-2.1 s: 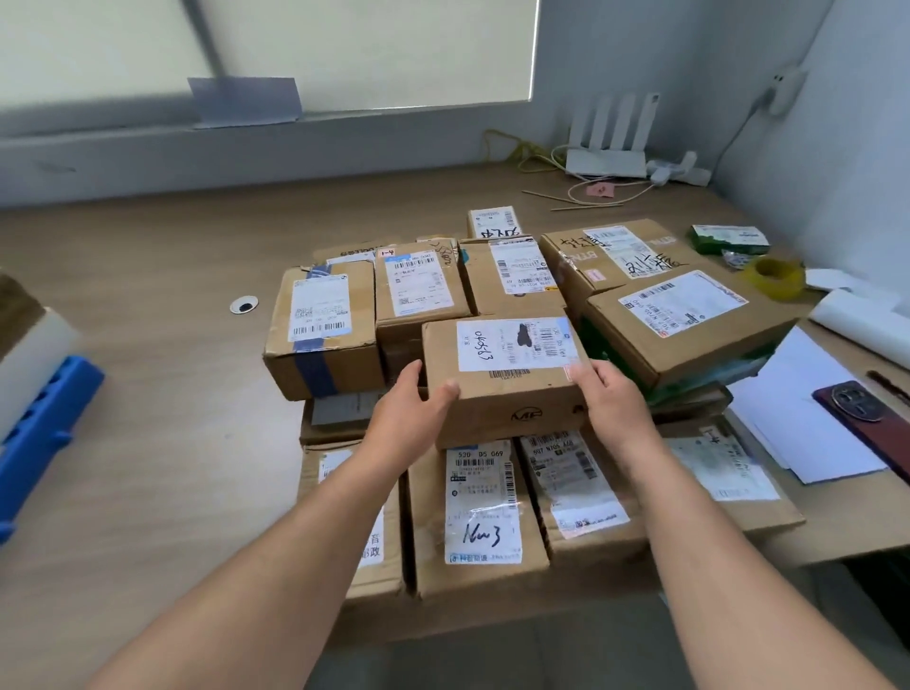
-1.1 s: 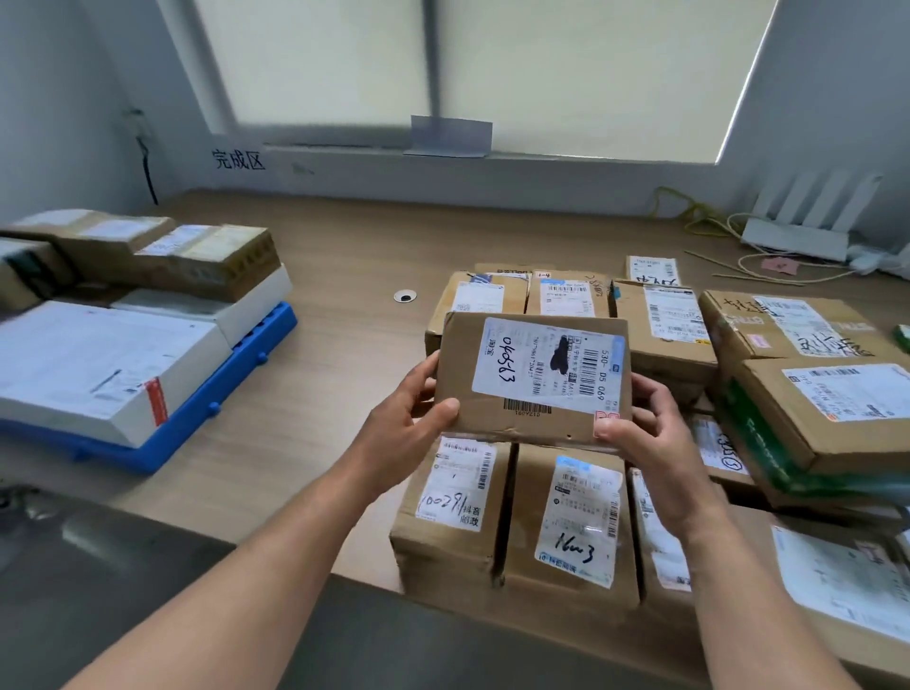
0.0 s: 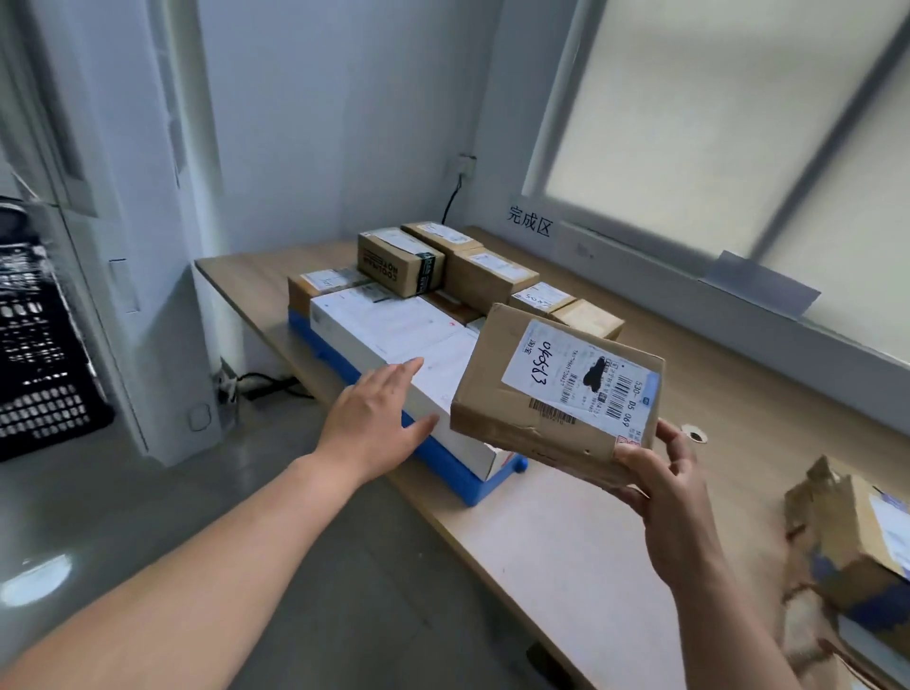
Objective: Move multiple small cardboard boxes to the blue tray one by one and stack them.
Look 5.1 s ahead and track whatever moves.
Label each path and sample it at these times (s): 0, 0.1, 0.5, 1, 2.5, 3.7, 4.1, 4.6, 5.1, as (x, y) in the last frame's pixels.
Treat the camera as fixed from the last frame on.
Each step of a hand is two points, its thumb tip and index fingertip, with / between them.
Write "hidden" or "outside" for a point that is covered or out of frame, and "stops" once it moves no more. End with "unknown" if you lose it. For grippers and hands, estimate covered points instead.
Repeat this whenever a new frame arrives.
cardboard box with black-scribbled label: (559, 396) (537, 383) (491, 342) (474, 306) (453, 284) (474, 298) stops
left hand: (441, 407)/(421, 346) (420, 395)/(401, 335) (385, 345)/(373, 294) (395, 300)/(390, 260) (417, 254)/(424, 258) (655, 459)/(688, 416) outside outside outside
right hand: (619, 451)/(633, 411) (587, 431)/(606, 398) (524, 374)/(540, 356) (492, 319)/(511, 318) (477, 289)/(500, 298) (689, 525)/(732, 506) outside outside outside

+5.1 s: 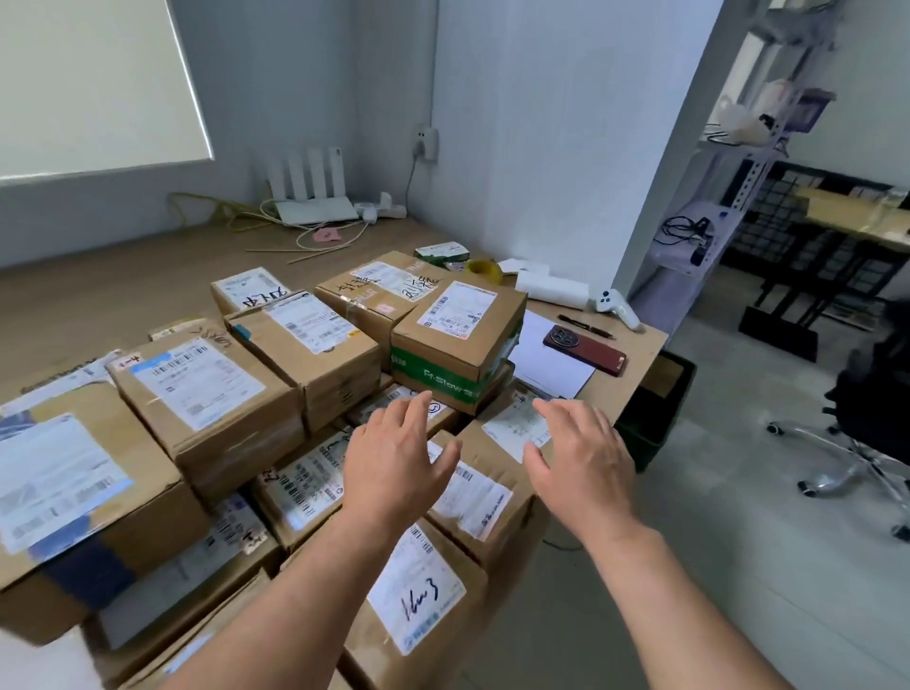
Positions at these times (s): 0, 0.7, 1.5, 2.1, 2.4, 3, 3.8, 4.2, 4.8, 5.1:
cardboard box with green tape: (458, 336) (458, 336) (473, 332) (466, 328) (436, 322) (207, 452) outside hidden hidden hidden
left hand: (460, 426)/(427, 374) (444, 365)/(391, 353) (491, 344)/(431, 334) (471, 367)/(419, 338) (429, 356)/(362, 341) outside unknown
right hand: (533, 455)/(539, 412) (519, 334)/(523, 301) (529, 306)/(498, 301) (549, 312)/(507, 288) (536, 312)/(494, 277) (367, 439)/(312, 375) outside unknown

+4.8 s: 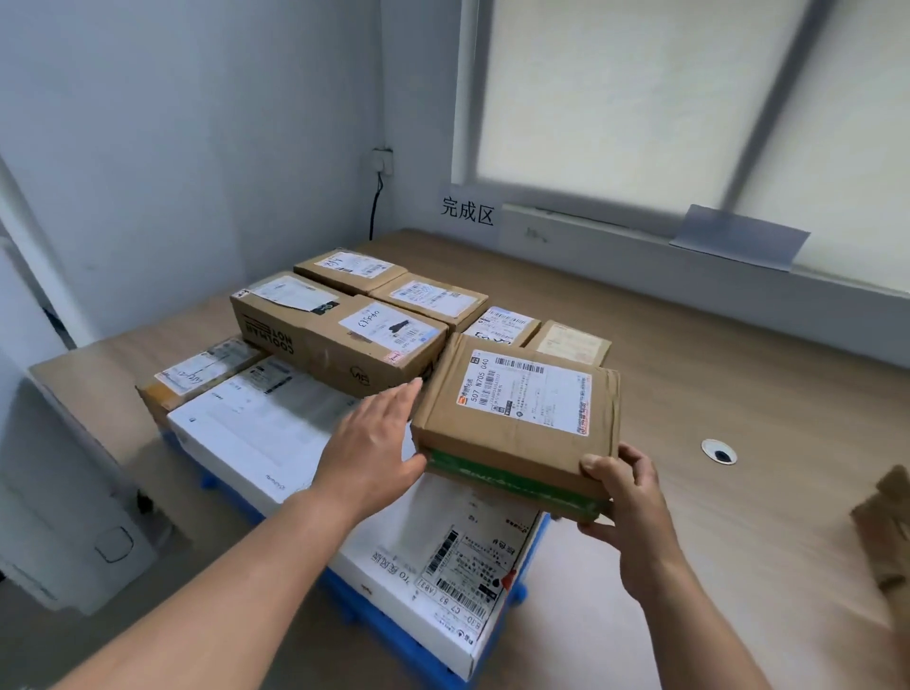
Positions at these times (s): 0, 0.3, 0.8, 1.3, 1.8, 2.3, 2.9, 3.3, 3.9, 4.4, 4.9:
cardboard box with green tape: (519, 420) (524, 421) (533, 425) (517, 414) (516, 412) (503, 406) stops
left hand: (429, 443)/(416, 367) (397, 401)/(412, 338) (406, 396)/(428, 343) (411, 386)/(429, 337) (413, 387)/(430, 339) (439, 397)/(444, 341) (722, 631)/(685, 560) outside outside outside outside
right hand: (582, 464)/(599, 437) (557, 451)/(579, 437) (545, 437)/(564, 442) (542, 420)/(540, 432) (545, 418)/(541, 431) (579, 436)/(594, 444) outside/(909, 639) outside outside outside outside

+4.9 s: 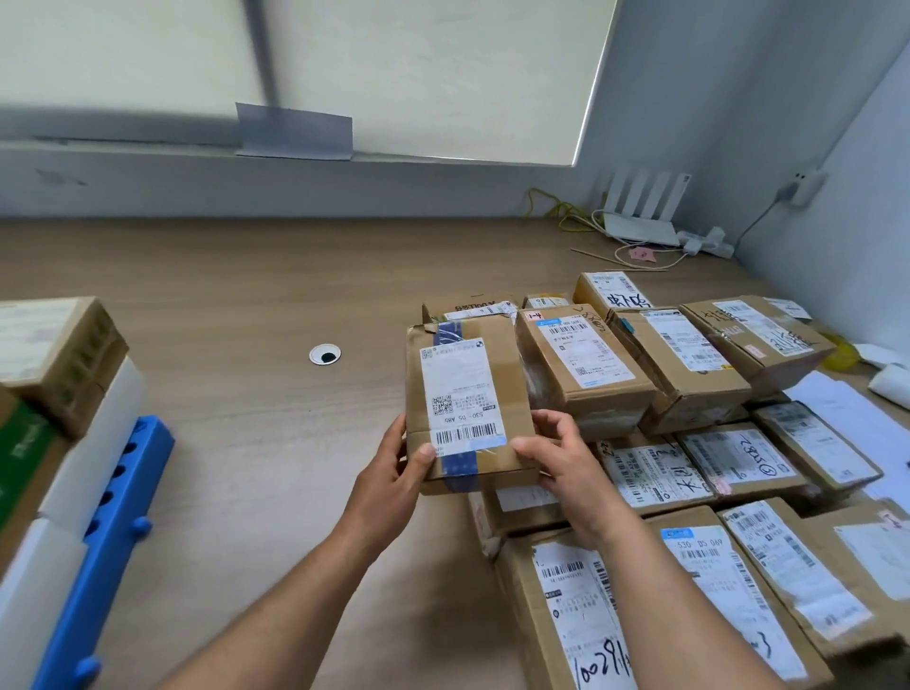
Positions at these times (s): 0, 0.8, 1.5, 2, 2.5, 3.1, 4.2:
cardboard box with blue tape: (466, 401) (384, 523) outside outside hidden hidden outside
left hand: (429, 445)/(423, 408) outside/(242, 578) outside unknown
right hand: (510, 444)/(519, 414) outside/(481, 572) outside unknown

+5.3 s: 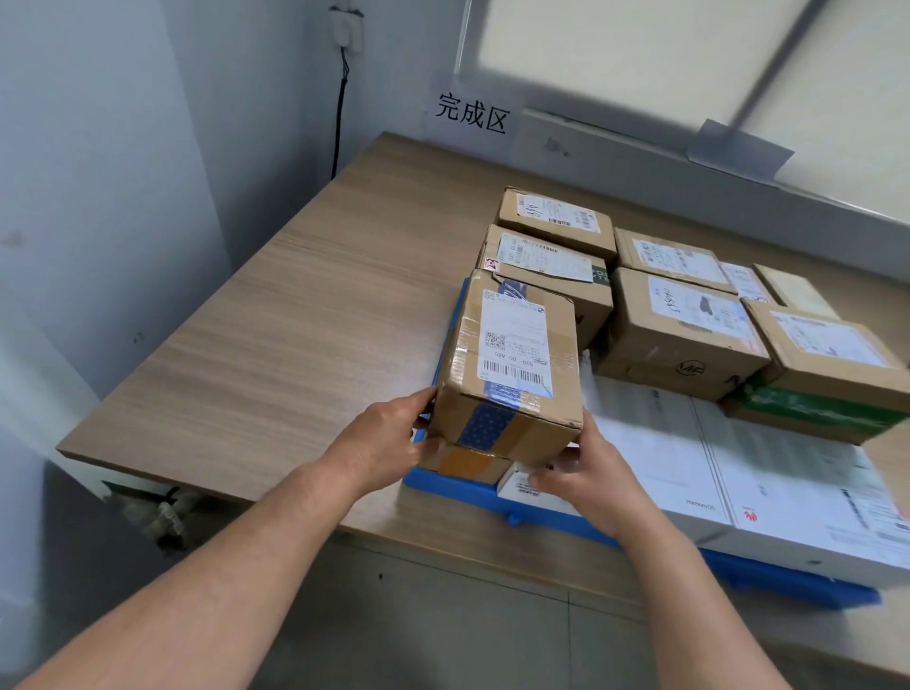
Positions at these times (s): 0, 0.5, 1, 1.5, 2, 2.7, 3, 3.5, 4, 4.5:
left hand: (443, 436)/(457, 395) (448, 439)/(459, 394) (484, 502)/(437, 449) (785, 607)/(755, 557) outside outside outside outside outside outside
right hand: (528, 480)/(540, 400) (530, 458)/(536, 395) (645, 486)/(639, 446) (896, 609)/(875, 570) outside outside outside outside outside outside

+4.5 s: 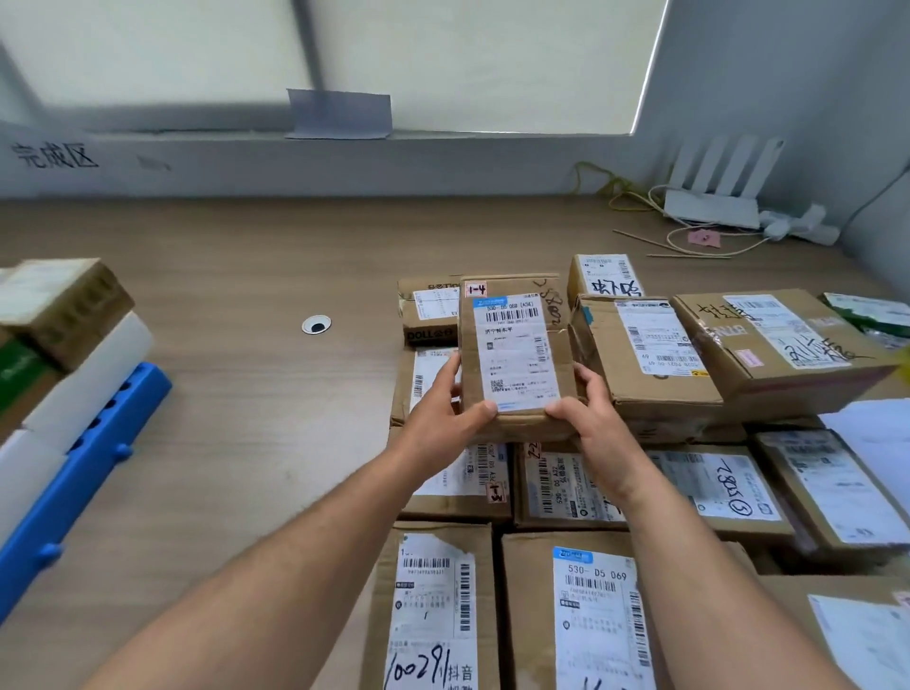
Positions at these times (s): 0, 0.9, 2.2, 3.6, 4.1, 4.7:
cardboard box with 1-4 sticker: (516, 356) (181, 438) outside outside outside outside
left hand: (497, 400)/(468, 345) (119, 546)/(83, 450) outside outside outside outside
right hand: (539, 398)/(558, 355) (231, 535)/(266, 408) outside outside outside outside

